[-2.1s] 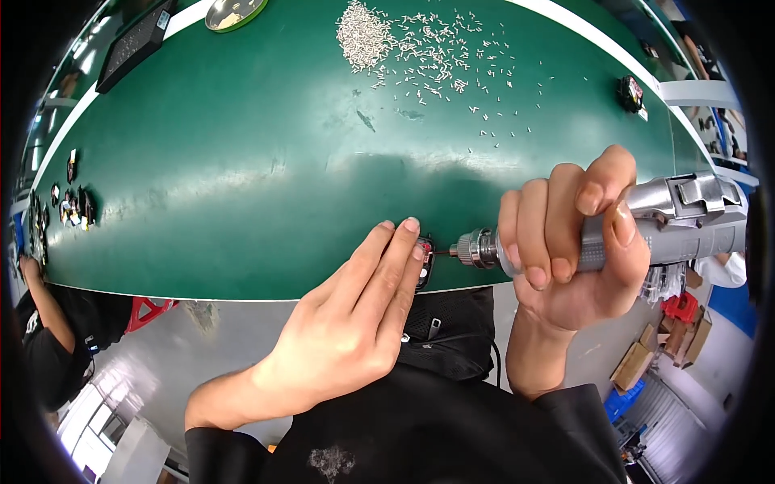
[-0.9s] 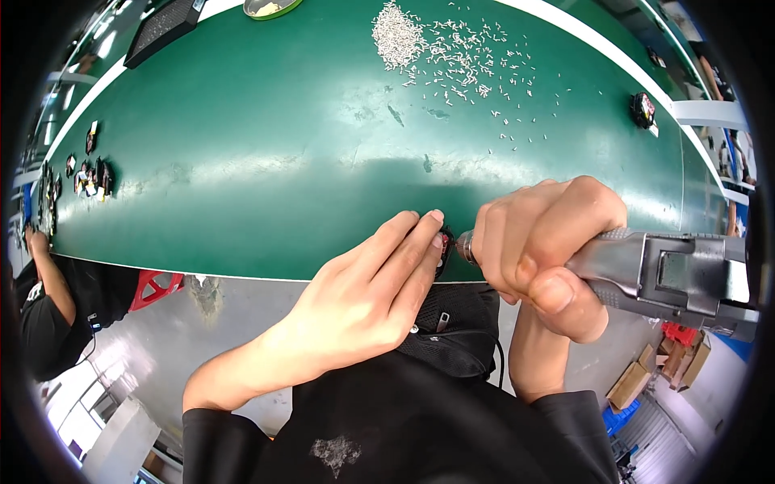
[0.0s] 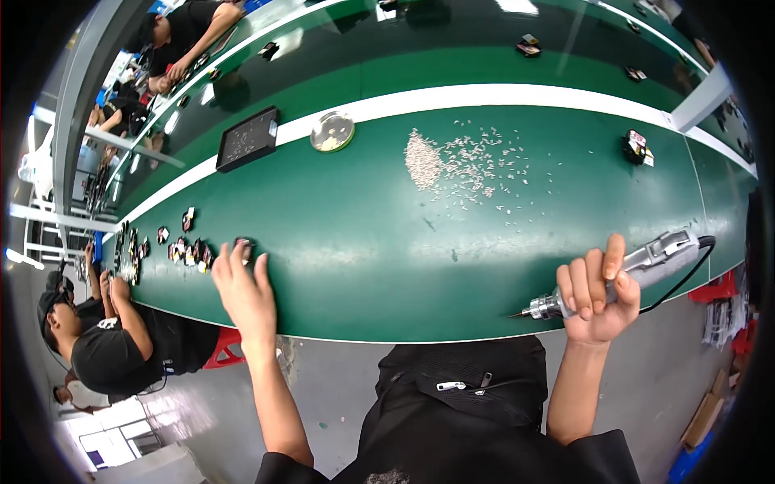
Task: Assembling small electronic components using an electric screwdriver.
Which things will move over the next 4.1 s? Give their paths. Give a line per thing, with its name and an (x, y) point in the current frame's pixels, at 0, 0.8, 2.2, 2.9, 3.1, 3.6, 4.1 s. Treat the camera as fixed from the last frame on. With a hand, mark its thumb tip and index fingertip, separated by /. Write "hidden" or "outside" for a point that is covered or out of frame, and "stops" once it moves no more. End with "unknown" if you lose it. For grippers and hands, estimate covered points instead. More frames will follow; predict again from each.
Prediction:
silver electric screwdriver: (624, 276) (613, 280) (587, 324) (591, 317) (590, 317) (592, 315) (610, 297)
small black electronic module: (245, 252) (217, 270) stops
left hand: (264, 260)/(245, 243) (401, 159)/(402, 152) (453, 337)/(465, 345) (463, 339)/(474, 343) (463, 340)/(474, 343) (478, 337)/(476, 337) (439, 319)/(422, 271)
right hand: (619, 276)/(612, 276) (606, 274)/(600, 274) (631, 304)/(616, 302) (631, 294)/(619, 290) (631, 294)/(619, 290) (628, 299)/(617, 290) (636, 274)/(629, 273)

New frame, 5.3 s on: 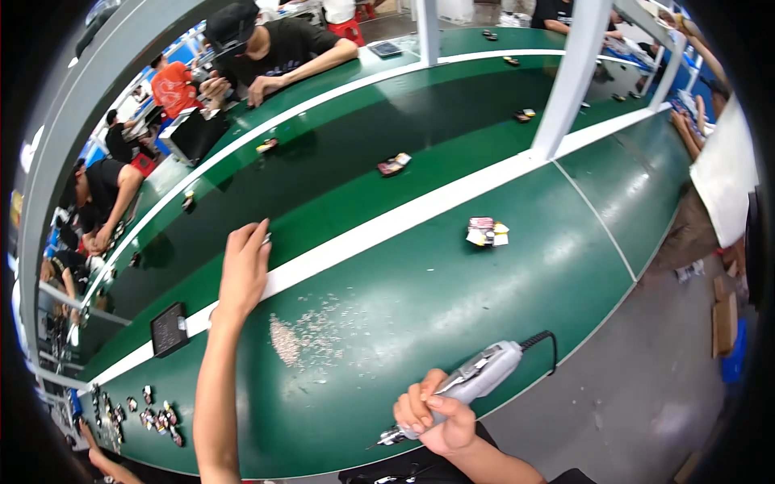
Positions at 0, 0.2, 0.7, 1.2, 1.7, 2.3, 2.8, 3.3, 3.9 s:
silver electric screwdriver: (460, 387) (455, 394) (457, 411) (413, 459) (420, 455) (413, 440) (394, 431) (373, 445) (466, 421)
small black electronic module: (265, 241) (257, 359) (318, 434) (331, 444) (353, 446) (355, 448) (356, 446) (353, 451) (210, 427)
left hand: (264, 250)/(265, 225) (256, 364)/(256, 336) (331, 435)/(327, 414) (342, 443)/(341, 426) (365, 455)/(362, 438) (360, 462)/(363, 440) (362, 461)/(364, 439) (364, 460)/(363, 440) (234, 434)/(214, 418)
right hand: (435, 400)/(429, 398) (423, 403)/(419, 403) (449, 401)/(443, 400) (395, 461)/(391, 458) (394, 462)/(390, 456) (423, 432)/(404, 426) (396, 425)/(389, 424) (351, 459)/(363, 446) (464, 430)/(461, 427)

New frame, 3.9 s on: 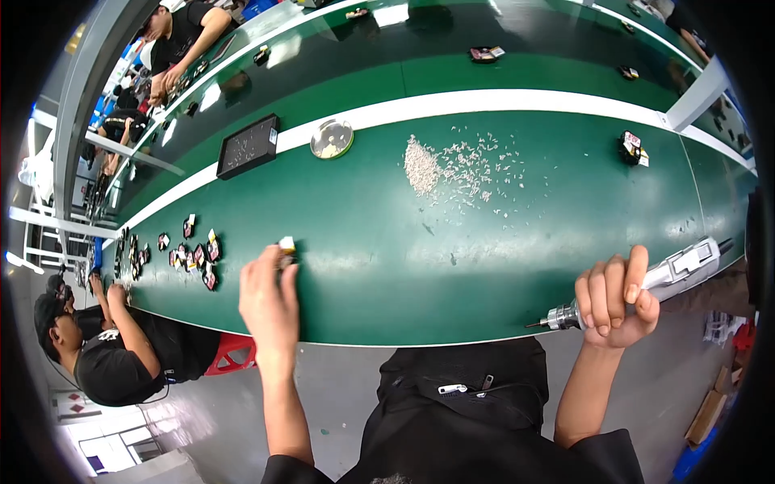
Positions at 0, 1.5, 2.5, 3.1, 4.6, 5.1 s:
silver electric screwdriver: (639, 288) (627, 313) (606, 320) (610, 317) (595, 276) (592, 277)
small black electronic module: (285, 253) (215, 221) stops
small black electronic module: (487, 54) (487, 54) hidden hidden (388, 61) (469, 226)
left hand: (299, 278)/(281, 251) (473, 332)/(474, 334) (480, 346)/(489, 361) (494, 337)/(490, 343) (381, 75)/(387, 52) (417, 243)/(453, 216)
right hand: (638, 297)/(629, 297) (639, 298)/(630, 301) (653, 295)/(644, 296) (642, 302)/(631, 301) (572, 276)/(566, 276) (563, 276)/(556, 285)

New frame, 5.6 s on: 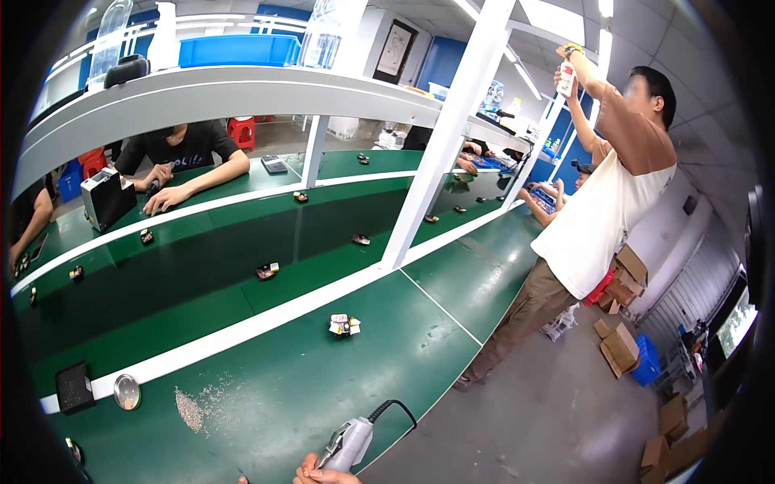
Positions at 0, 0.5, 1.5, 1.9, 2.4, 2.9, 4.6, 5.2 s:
silver electric screwdriver: (344, 451) (341, 474) outside (330, 464) (302, 458) (295, 460) hidden (338, 456)
small black electronic module: (243, 473) outside outside outside outside outside hidden hidden
left hand: outside outside/(263, 479) outside outside outside outside (166, 408)/(164, 409) outside
right hand: (312, 468)/(315, 476) (332, 480)/(328, 482) outside (334, 455)/(328, 456) (300, 453)/(300, 455) outside/(287, 477) unknown

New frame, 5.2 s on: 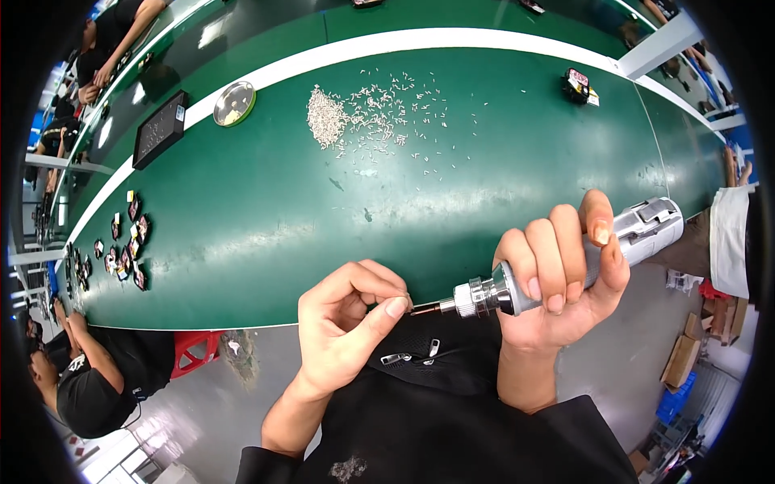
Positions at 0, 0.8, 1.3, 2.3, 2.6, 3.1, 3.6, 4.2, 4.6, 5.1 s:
silver electric screwdriver: (579, 260) (571, 274) (575, 256) (549, 230) (549, 228) (550, 230) (551, 232) (546, 228) (538, 259) (505, 297)
small black electronic module: hidden hidden hidden outside outside (307, 6) (289, 9) (372, 235) (383, 236) (430, 259)
left hand: (397, 300)/(396, 297) (413, 312)/(420, 317) (433, 299)/(430, 300) (326, 24)/(315, 3) (319, 23)/(328, 0) (300, 30)/(319, 2) (290, 31)/(293, 8) (351, 269)/(361, 228) (370, 250)/(375, 229) (408, 281)/(415, 256)
right hand: (611, 237)/(600, 238) (627, 252)/(619, 245) (611, 229)/(602, 225) (531, 230)/(524, 231) (527, 229)/(523, 227) unknown

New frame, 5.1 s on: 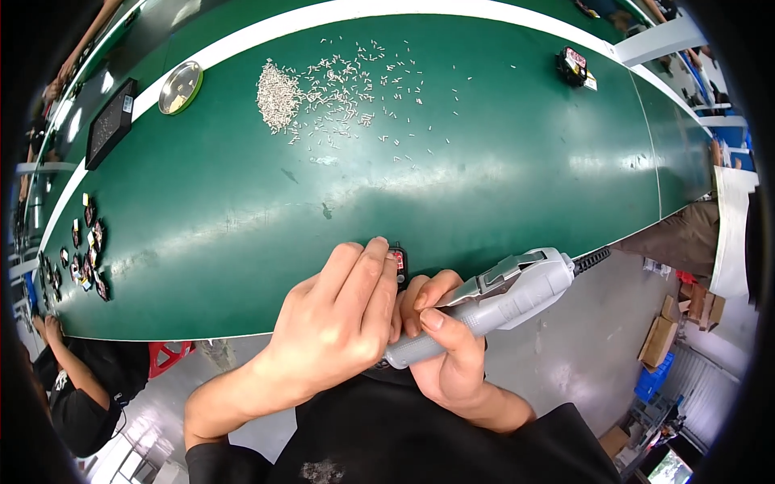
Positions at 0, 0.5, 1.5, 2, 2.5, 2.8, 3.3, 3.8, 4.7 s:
silver electric screwdriver: (484, 305) (572, 287) (516, 227) (560, 277) (597, 220) (561, 227) (565, 225) (566, 228) (566, 233)
small black electronic module: (396, 265) (393, 272) (391, 271) (383, 269) (140, 241) (105, 242) stops
left hand: (372, 283)/(379, 257) (359, 303)/(374, 259) (362, 299)/(381, 261) (360, 304)/(370, 267) (158, 243)/(136, 226) (230, 140)/(228, 114) (245, 99)/(251, 90) (247, 96)/(250, 87) (230, 105)/(228, 100)
right hand: (429, 312)/(428, 304) (589, 295)/(566, 268) (509, 221)/(496, 218) (435, 364)/(458, 312) (598, 220)/(580, 224) (565, 211)/(549, 216) (559, 220)/(546, 223) stops

